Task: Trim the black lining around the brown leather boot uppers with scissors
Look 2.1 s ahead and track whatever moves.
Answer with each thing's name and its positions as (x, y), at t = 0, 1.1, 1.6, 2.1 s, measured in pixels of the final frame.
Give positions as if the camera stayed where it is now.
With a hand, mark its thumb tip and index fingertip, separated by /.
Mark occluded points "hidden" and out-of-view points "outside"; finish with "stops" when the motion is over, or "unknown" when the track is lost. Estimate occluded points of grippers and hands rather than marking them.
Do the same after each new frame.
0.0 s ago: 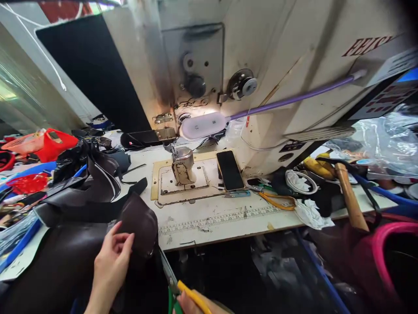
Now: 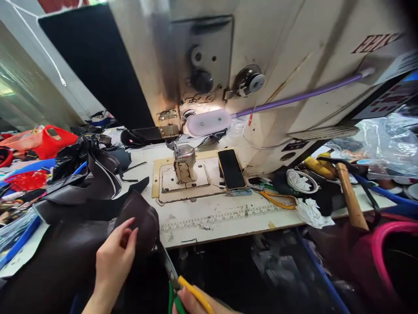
scissors with green and yellow handles: hidden (192, 293) (187, 278) (190, 279)
brown leather boot upper with black lining: (75, 244) (107, 231) stops
left hand: (138, 230)/(132, 218) (167, 229)/(170, 232) (168, 229)/(171, 232) (171, 231)/(171, 228)

